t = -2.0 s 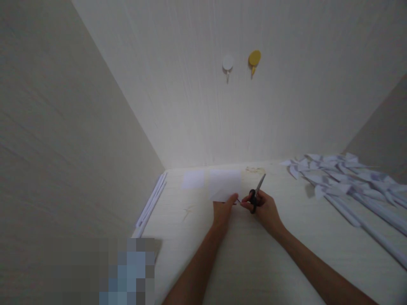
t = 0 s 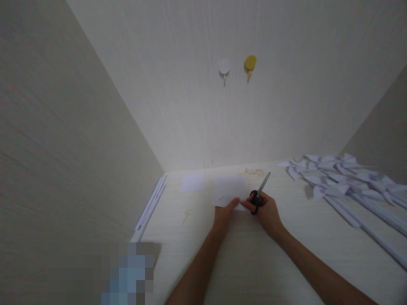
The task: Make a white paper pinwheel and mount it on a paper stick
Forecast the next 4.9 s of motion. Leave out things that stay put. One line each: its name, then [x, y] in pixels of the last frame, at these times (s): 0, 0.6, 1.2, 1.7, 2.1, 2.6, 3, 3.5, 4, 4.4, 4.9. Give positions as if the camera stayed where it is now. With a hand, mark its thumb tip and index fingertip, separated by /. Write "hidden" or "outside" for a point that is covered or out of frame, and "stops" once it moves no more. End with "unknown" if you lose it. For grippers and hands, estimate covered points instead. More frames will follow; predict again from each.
black-handled scissors: [258, 194] [258, 193] [258, 221] [258, 227] [258, 228] [258, 227] [257, 225] [273, 205] stops
white paper square with diagonal slits: [230, 191] [230, 192] [217, 189] [218, 188] [220, 189] [220, 189] [218, 188] [246, 197] stops
left hand: [237, 198]/[235, 193] [238, 199]/[237, 195] [229, 194]/[231, 194] [230, 194]/[232, 195] [231, 194]/[234, 196] [231, 194]/[234, 196] [230, 194]/[232, 195] [252, 212]/[251, 205] [251, 211]/[250, 205] [250, 211]/[250, 205] [254, 214]/[253, 204]
right hand: [242, 202]/[250, 201] [242, 202]/[250, 202] [253, 228]/[265, 238] [252, 235]/[267, 244] [252, 234]/[267, 245] [252, 234]/[266, 244] [252, 234]/[266, 240] [259, 213]/[265, 216] [256, 218]/[263, 218] stops

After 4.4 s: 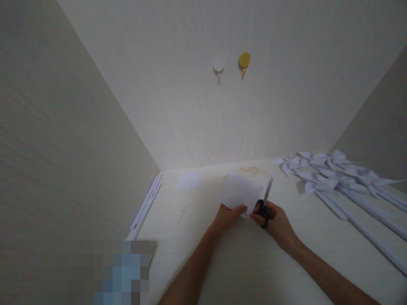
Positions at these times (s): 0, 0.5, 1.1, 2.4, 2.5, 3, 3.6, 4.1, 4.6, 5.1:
black-handled scissors: [265, 203] [266, 202] [266, 205] [269, 205] [269, 205] [266, 207] [266, 205] [281, 200] [273, 204] [276, 201]
left hand: [245, 207]/[244, 202] [248, 210]/[247, 201] [248, 211]/[247, 200] [249, 212]/[248, 202] [249, 213]/[247, 202] [247, 208]/[245, 199] [225, 191]/[231, 192] [233, 196]/[234, 196] [240, 198]/[241, 199] [250, 205]/[246, 198]
right hand: [250, 215]/[256, 213] [252, 214]/[257, 212] [254, 215]/[258, 212] [251, 213]/[259, 213] [251, 214]/[260, 214] [249, 216]/[256, 214] [251, 215]/[257, 213] [259, 205]/[266, 204] [252, 208]/[259, 208] [257, 205]/[264, 207]

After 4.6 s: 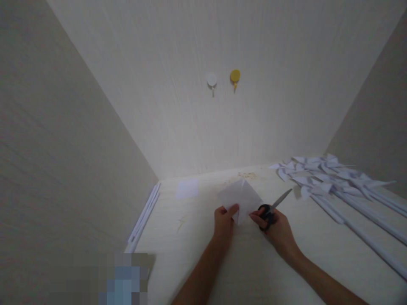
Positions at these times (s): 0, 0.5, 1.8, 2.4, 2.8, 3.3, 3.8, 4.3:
left hand: [238, 205]/[240, 206] [248, 212]/[245, 205] [240, 206]/[236, 201] [244, 209]/[241, 202] stops

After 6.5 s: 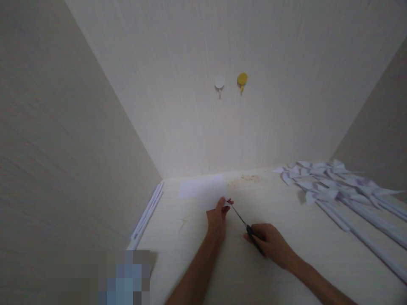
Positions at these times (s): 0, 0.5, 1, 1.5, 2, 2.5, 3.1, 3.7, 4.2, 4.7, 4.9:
black-handled scissors: [248, 228] [248, 228] [248, 227] [249, 223] [270, 207] [267, 211] stops
white paper square with diagonal slits: [212, 192] [213, 193] [213, 193] [211, 192] [244, 202] stops
left hand: [225, 198]/[223, 197] [225, 198]/[225, 198] [225, 198]/[223, 197] [225, 199]/[223, 197] [249, 216]/[248, 209] [248, 215]/[245, 204] [249, 216]/[246, 205] [248, 215]/[246, 206] [249, 216]/[247, 208] stops
right hand: [245, 235]/[258, 246] [245, 234]/[255, 246] [245, 234]/[257, 246] [246, 230]/[255, 239] [256, 216]/[262, 218] [253, 222]/[259, 221] [253, 222]/[259, 221] [252, 223]/[259, 221] [252, 222]/[261, 222] [251, 223]/[257, 219] [251, 222]/[254, 217]

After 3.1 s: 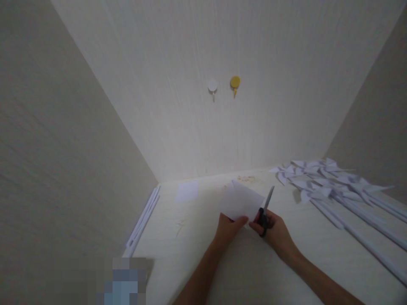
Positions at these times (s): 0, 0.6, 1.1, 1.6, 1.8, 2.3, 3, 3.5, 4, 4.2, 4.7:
black-handled scissors: [265, 212] [265, 212] [266, 213] [266, 214] [265, 212] [281, 207] [270, 211] [272, 210] [264, 215] stops
white paper square with diagonal slits: [242, 202] [240, 201] [242, 203] [243, 203] [242, 202] [241, 203] [238, 205] [238, 206] [234, 204] stops
left hand: [246, 217]/[243, 207] [245, 216]/[243, 207] [247, 218]/[244, 210] [248, 219]/[244, 208] [248, 219]/[243, 207] [239, 211]/[239, 212] [244, 216]/[242, 208] [244, 214]/[240, 204] [241, 210]/[239, 206] stops
right hand: [250, 224]/[256, 222] [250, 224]/[257, 223] [249, 224]/[259, 224] [248, 224]/[254, 221] [248, 223]/[252, 218] [260, 212]/[267, 211] [252, 219]/[259, 221] [253, 218]/[259, 217] [248, 227]/[253, 224] stops

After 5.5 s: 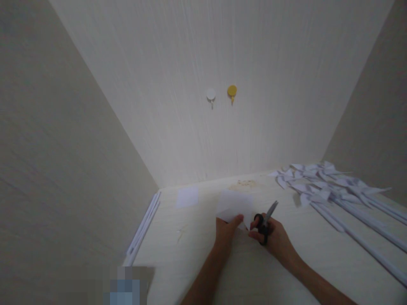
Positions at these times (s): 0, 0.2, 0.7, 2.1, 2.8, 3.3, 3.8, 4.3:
black-handled scissors: [265, 220] [265, 221] [266, 219] [266, 218] [248, 233] stops
white paper square with diagonal slits: [235, 208] [235, 209] [237, 209] [240, 210] [211, 203] stops
left hand: [242, 215]/[241, 212] [242, 215]/[240, 212] [243, 217]/[241, 211] [247, 221]/[245, 214] [221, 204]/[222, 206] [222, 204]/[228, 210] stops
right hand: [248, 232]/[254, 228] [248, 233]/[254, 227] [249, 232]/[256, 226] [250, 224]/[258, 226] [244, 240]/[257, 248] stops

